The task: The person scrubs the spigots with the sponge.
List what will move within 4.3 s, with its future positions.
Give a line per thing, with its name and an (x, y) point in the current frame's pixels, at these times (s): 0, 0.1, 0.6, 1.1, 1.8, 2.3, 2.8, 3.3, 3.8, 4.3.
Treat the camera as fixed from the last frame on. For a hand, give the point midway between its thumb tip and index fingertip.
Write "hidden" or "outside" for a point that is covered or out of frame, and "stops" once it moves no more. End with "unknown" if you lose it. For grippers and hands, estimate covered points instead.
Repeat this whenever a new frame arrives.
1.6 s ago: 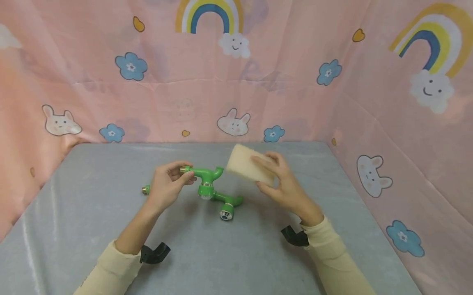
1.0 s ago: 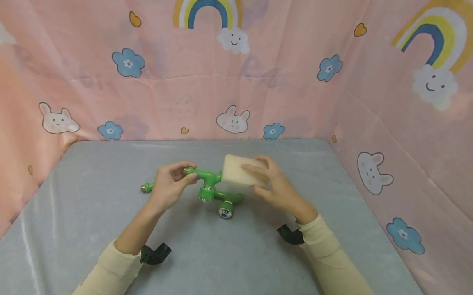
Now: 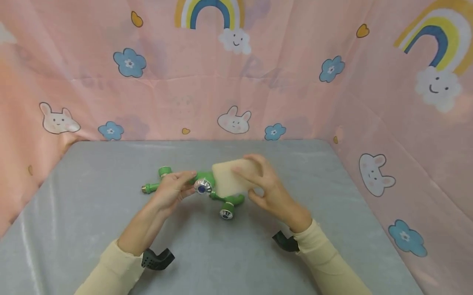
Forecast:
cream sponge: (234, 178) (238, 176) (259, 159) (246, 167) (236, 171) (235, 171) (253, 160) (242, 170) (232, 173) (228, 174)
green spigot: (204, 181) (207, 181) (211, 175) (211, 176) (210, 175) (208, 176) (208, 174) (212, 179) (205, 176) (203, 191)
left hand: (206, 175) (210, 179) (217, 188) (218, 189) (221, 188) (218, 186) (218, 186) (220, 186) stops
right hand: (251, 177) (253, 176) (269, 164) (258, 171) (247, 176) (249, 174) (262, 167) (257, 172) (242, 180) (241, 179)

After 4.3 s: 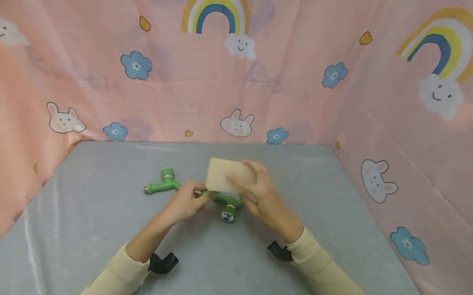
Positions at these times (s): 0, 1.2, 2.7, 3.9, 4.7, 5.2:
cream sponge: (230, 176) (250, 162) (235, 186) (224, 184) (228, 177) (243, 170)
green spigot: (205, 193) (214, 176) (200, 188) (195, 193) (199, 180) (203, 181)
left hand: (223, 192) (211, 175) (210, 177) (204, 168) (209, 171) (209, 170)
right hand: (242, 182) (259, 170) (247, 190) (235, 189) (242, 183) (252, 179)

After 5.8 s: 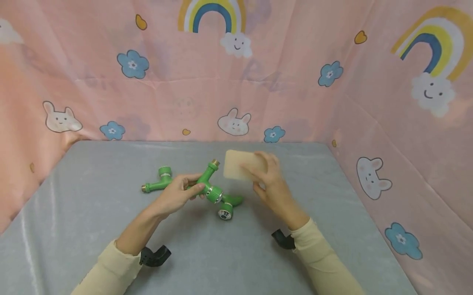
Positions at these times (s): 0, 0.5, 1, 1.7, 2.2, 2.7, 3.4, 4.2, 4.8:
cream sponge: (245, 166) (235, 176) (228, 178) (232, 178) (235, 174) (243, 174) (234, 175) stops
right hand: (255, 172) (248, 180) (241, 184) (246, 182) (248, 179) (256, 177) (245, 182) (250, 177) (247, 179)

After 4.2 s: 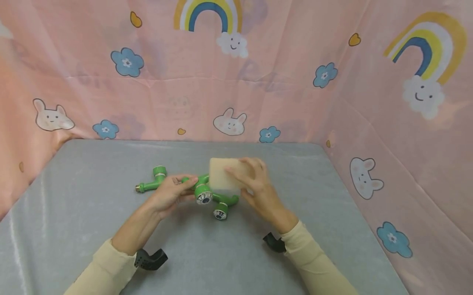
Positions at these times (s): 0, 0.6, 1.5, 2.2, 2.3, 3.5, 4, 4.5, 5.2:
cream sponge: (231, 174) (229, 174) (238, 169) (234, 176) (241, 175) (232, 167) (241, 163) (232, 172) (243, 164)
green spigot: (202, 185) (197, 185) (202, 185) (197, 181) (198, 178) (202, 185) (191, 176) (197, 186) (188, 176)
left hand: (207, 180) (204, 179) (209, 182) (208, 180) (207, 179) (207, 175) (197, 170) (206, 178) (194, 171)
right hand: (245, 177) (242, 179) (248, 173) (247, 177) (251, 176) (244, 173) (252, 169) (244, 175) (253, 169)

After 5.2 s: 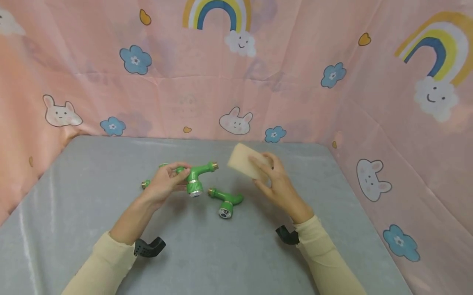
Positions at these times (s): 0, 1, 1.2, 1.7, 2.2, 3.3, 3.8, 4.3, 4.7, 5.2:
cream sponge: (249, 163) (249, 164) (249, 163) (249, 165) (248, 166) (247, 165) (239, 167) (229, 176) (247, 167) (228, 177)
green spigot: (194, 175) (190, 190) (189, 191) (190, 197) stops
green spigot: (147, 184) (147, 184) (147, 184) (147, 184) (166, 177) (195, 165) (207, 167) (207, 179) (214, 170) (210, 170)
left hand: (200, 170) (195, 185) (193, 186) (183, 177) (165, 178) (189, 169) (202, 173) (214, 182) (207, 177) (211, 175)
right hand: (259, 168) (258, 170) (258, 169) (258, 170) (256, 173) (257, 172) (249, 175) (238, 184) (256, 174) (240, 183)

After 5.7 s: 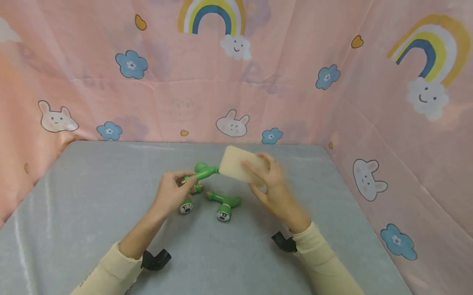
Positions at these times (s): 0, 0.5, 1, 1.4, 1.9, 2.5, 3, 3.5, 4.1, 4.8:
cream sponge: (242, 166) (243, 169) (231, 172) (246, 162) (231, 173) (245, 164) (236, 169) (227, 172) (247, 161) (256, 164)
green spigot: (205, 172) (210, 180) (210, 187) (212, 175) (208, 186) (200, 163) (202, 165) (206, 172) (203, 166) (211, 178)
left hand: (205, 177) (211, 183) (215, 186) (212, 182) (214, 186) (203, 175) (205, 176) (215, 181) (207, 174) (209, 180)
right hand: (252, 173) (253, 174) (242, 179) (254, 170) (242, 179) (254, 172) (246, 176) (241, 178) (257, 169) (265, 169)

